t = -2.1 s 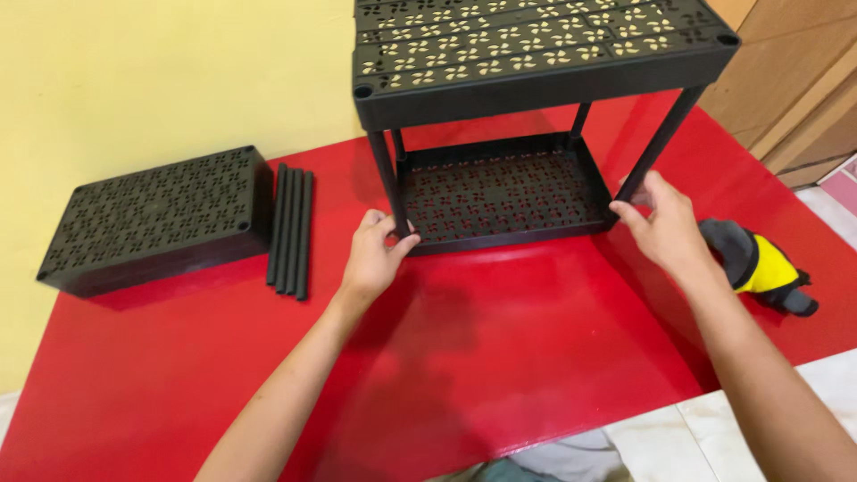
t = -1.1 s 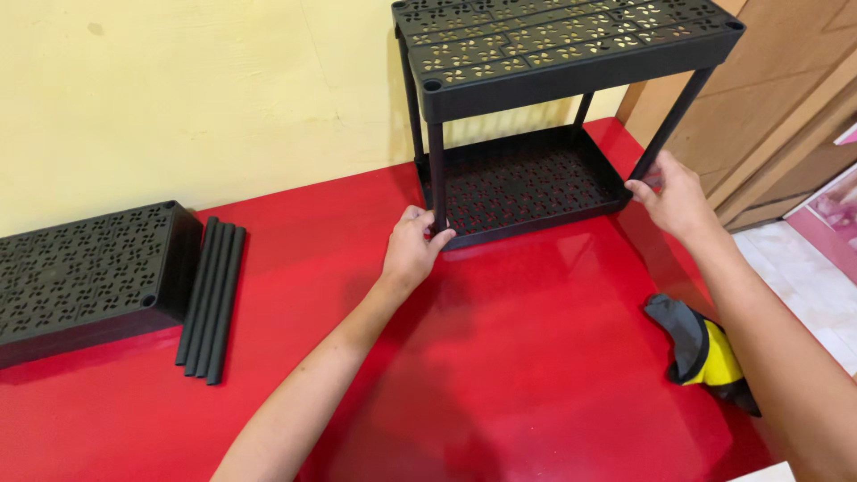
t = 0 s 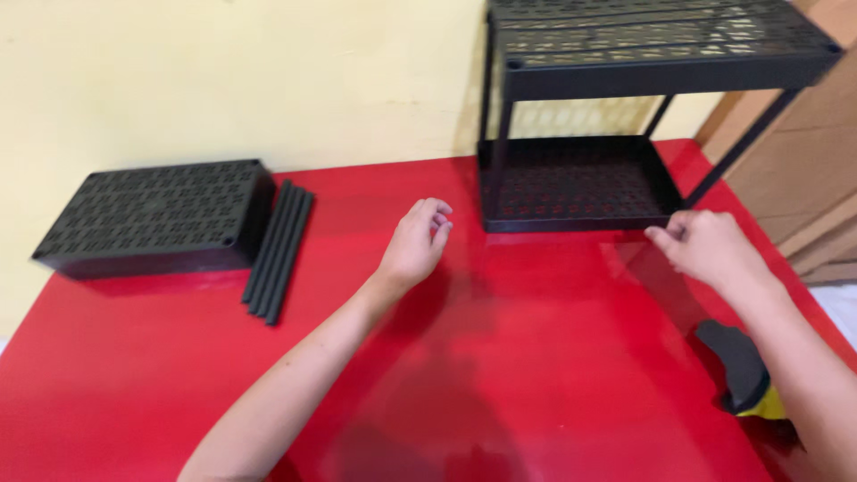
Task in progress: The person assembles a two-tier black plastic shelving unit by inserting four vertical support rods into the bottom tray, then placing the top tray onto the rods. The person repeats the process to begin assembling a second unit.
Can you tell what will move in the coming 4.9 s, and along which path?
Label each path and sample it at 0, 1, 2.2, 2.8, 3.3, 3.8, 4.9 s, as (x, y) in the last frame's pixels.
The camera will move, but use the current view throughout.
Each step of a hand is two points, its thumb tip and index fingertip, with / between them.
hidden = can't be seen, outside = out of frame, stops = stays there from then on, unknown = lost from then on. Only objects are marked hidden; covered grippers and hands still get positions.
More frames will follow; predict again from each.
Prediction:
black perforated plastic tray: (158, 209) (158, 209) (181, 216) (390, 228) (473, 273) (449, 294) (407, 331)
black plastic rod: (291, 258) (291, 258) (291, 258) (291, 258) (291, 258) (291, 258) (310, 241)
left hand: (448, 224)/(446, 212) (133, 306)/(118, 294) (88, 283)/(40, 265) (286, 304)/(239, 240) (334, 308)/(319, 270) (335, 292)/(331, 259) (309, 291)/(295, 285)
right hand: (652, 231)/(672, 241) (236, 289)/(236, 256) (278, 258)/(263, 208) (525, 305)/(554, 247) (600, 333)/(618, 274) (563, 286)/(569, 230) (516, 275)/(523, 228)

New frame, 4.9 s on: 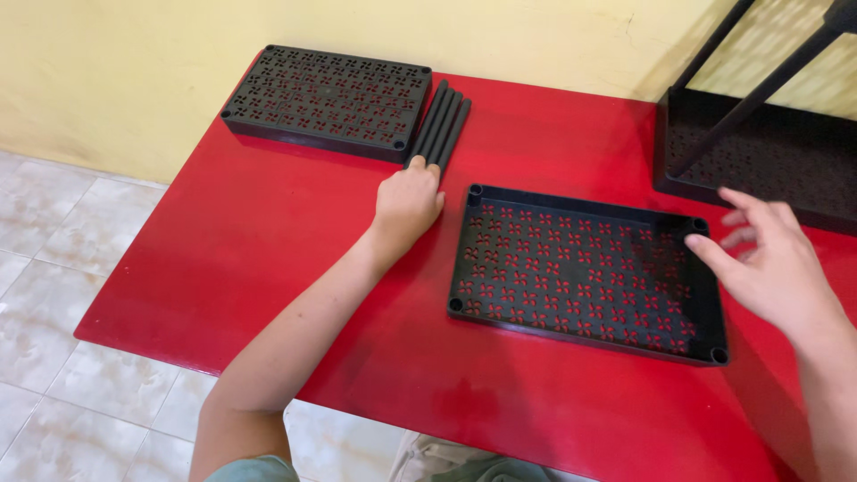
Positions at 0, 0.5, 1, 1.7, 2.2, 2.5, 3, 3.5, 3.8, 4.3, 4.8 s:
black perforated plastic tray: (587, 273) (587, 273) (587, 273) (587, 273) (582, 263) (586, 259) (585, 257) (583, 256) (577, 254) stops
black plastic rod: (451, 141) (462, 149) (493, 90) (504, 98) (496, 85) (488, 81) (484, 66) (463, 46) (449, 47) (438, 44) (435, 55)
left hand: (441, 195)/(429, 185) (433, 189)/(431, 188) (472, 171)/(470, 149) (481, 165)/(477, 142) (474, 178)/(479, 161) (476, 181)/(480, 161) (483, 190)/(475, 166) (477, 187)/(472, 171) (475, 186)/(472, 167) (478, 188)/(469, 175) (478, 187)/(471, 165)
right hand: (695, 246)/(726, 195) (567, 243)/(567, 197) (546, 222)/(544, 179) (488, 126)/(476, 101) (485, 117)/(483, 110) (475, 134)/(480, 123) (478, 128)/(484, 119) (460, 85)/(482, 125) (467, 83)/(472, 123) (467, 88)/(490, 128) (464, 90)/(472, 129)

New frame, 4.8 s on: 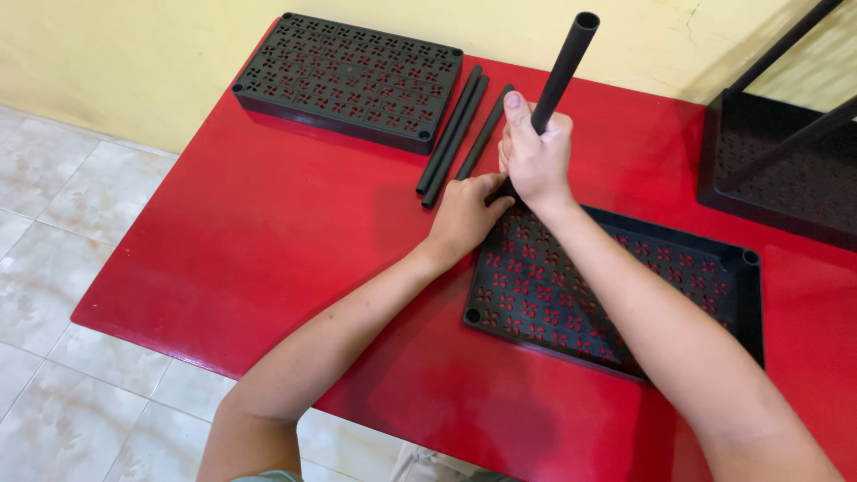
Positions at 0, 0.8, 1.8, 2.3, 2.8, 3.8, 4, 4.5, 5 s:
black perforated plastic tray: (616, 292) (614, 295) (634, 302) (636, 298) (634, 292) (672, 285) (668, 282) (663, 282) (654, 281)
black plastic rod: (545, 110) (543, 111) (583, 134) (624, 112) stops
black plastic rod: (483, 135) (483, 135) (483, 135) (501, 144) (529, 96) (610, 187) (596, 190) (587, 203) (581, 203)
left hand: (512, 200)/(506, 175) (507, 202)/(497, 193) (493, 191)/(503, 175) (473, 189)/(471, 184) (488, 163)/(482, 126) (536, 257)/(551, 231) (529, 253)/(546, 228) (524, 261)/(548, 227) (509, 290)/(526, 268)
right hand: (513, 97)/(516, 141) (512, 102)/(524, 146) (524, 111)/(531, 138) (572, 236)/(583, 193) (646, 220)/(632, 210) (592, 178)/(595, 125) (603, 157)/(578, 144) (588, 147)/(577, 196) (563, 147)/(564, 195)

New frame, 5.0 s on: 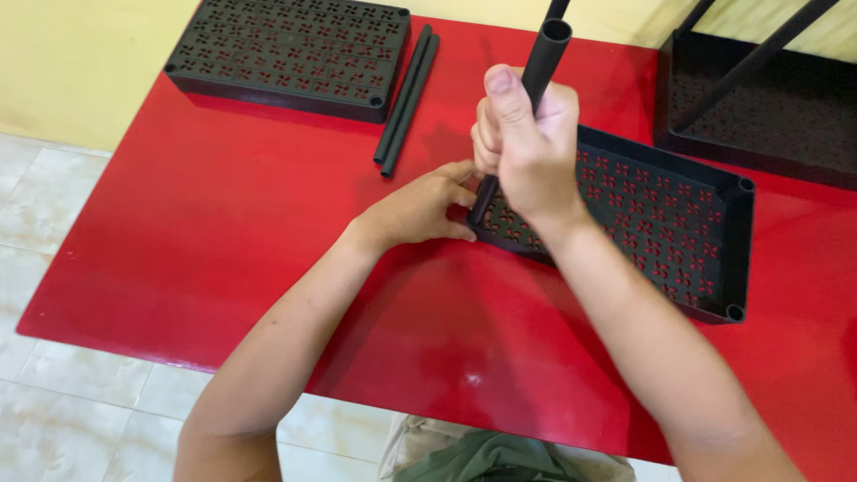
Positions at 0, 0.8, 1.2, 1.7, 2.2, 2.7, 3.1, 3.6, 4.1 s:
left hand: (473, 243)/(487, 219) (473, 242)/(476, 221) (479, 237)/(493, 217) (482, 248)/(521, 175) (480, 250)/(505, 192) (484, 247)/(510, 183) stops
right hand: (499, 75)/(509, 130) (497, 90)/(508, 140) (494, 66)/(502, 126) (486, 85)/(499, 143) (480, 113)/(504, 165) (487, 106)/(502, 161) (484, 108)/(508, 160) (489, 126)/(514, 160) (476, 136)/(492, 184)

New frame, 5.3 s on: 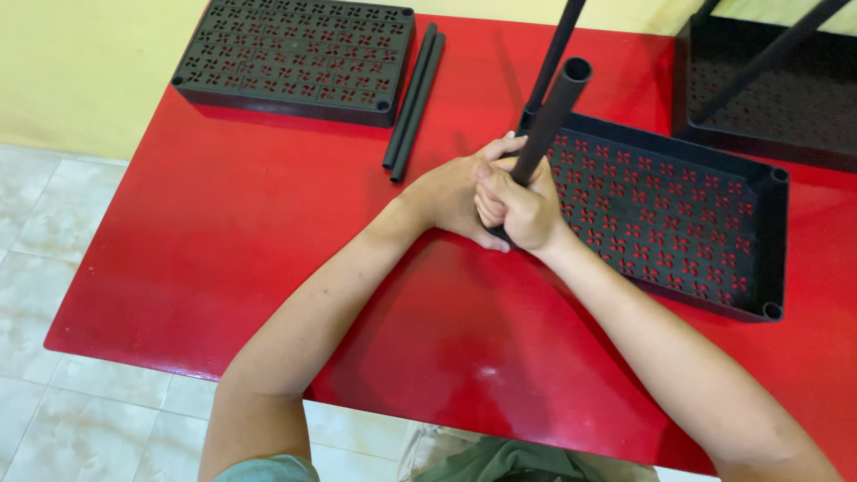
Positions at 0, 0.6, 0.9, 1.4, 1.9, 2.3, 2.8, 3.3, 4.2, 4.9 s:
black perforated plastic tray: (640, 212) (660, 240) (663, 236) (662, 221) (654, 222) (632, 214) (630, 207) (642, 207) stops
black plastic rod: (536, 147) (540, 143) (540, 138) (540, 138) (523, 146) (514, 157) (523, 150) stops
black plastic rod: (418, 107) (418, 107) (418, 107) (436, 108) (441, 127) (441, 127) (441, 127) (441, 127) outside outside
left hand: (500, 250)/(534, 176) (487, 257)/(515, 161) (417, 168)/(414, 156) (414, 166)/(410, 160) (468, 224)/(477, 182) (489, 249)/(497, 216) (490, 252)/(491, 221) (430, 191)/(436, 160) (424, 147)/(433, 121) (774, 292)/(797, 255)
right hand: (485, 166)/(503, 199) (493, 185)/(501, 190) (531, 215)/(536, 184) (513, 247)/(527, 226) (492, 182)/(488, 157) (476, 152)/(497, 201) (483, 159)/(524, 190) (517, 206)/(520, 166) (607, 276)/(610, 252) outside

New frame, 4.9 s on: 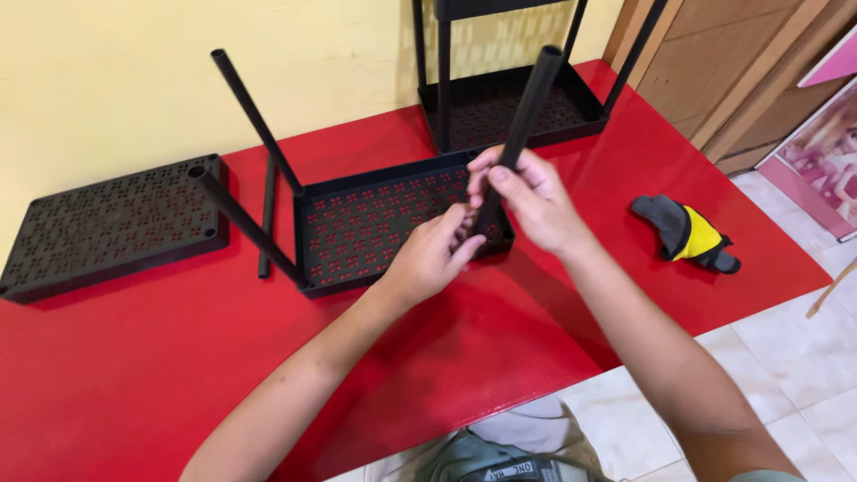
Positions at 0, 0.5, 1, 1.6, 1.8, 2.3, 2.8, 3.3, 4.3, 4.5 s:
black perforated plastic tray: (395, 225) (407, 218) stops
black plastic rod: (514, 145) (566, 129) (568, 155) (546, 175) (555, 162) (555, 168) (555, 166) (557, 175) (563, 176) (565, 173)
left hand: (482, 243)/(477, 215) (514, 255)/(511, 231) (517, 247)/(517, 231) (515, 247)/(512, 239) (515, 247)/(512, 239) stops
right hand: (496, 170)/(477, 168) (559, 132)/(550, 162) (560, 161)/(550, 190) (515, 178)/(543, 204) (523, 174)/(550, 198) (527, 158)/(533, 193) (524, 175)/(549, 202) (530, 159)/(534, 194) (528, 178)/(534, 209) (527, 179)/(534, 212)

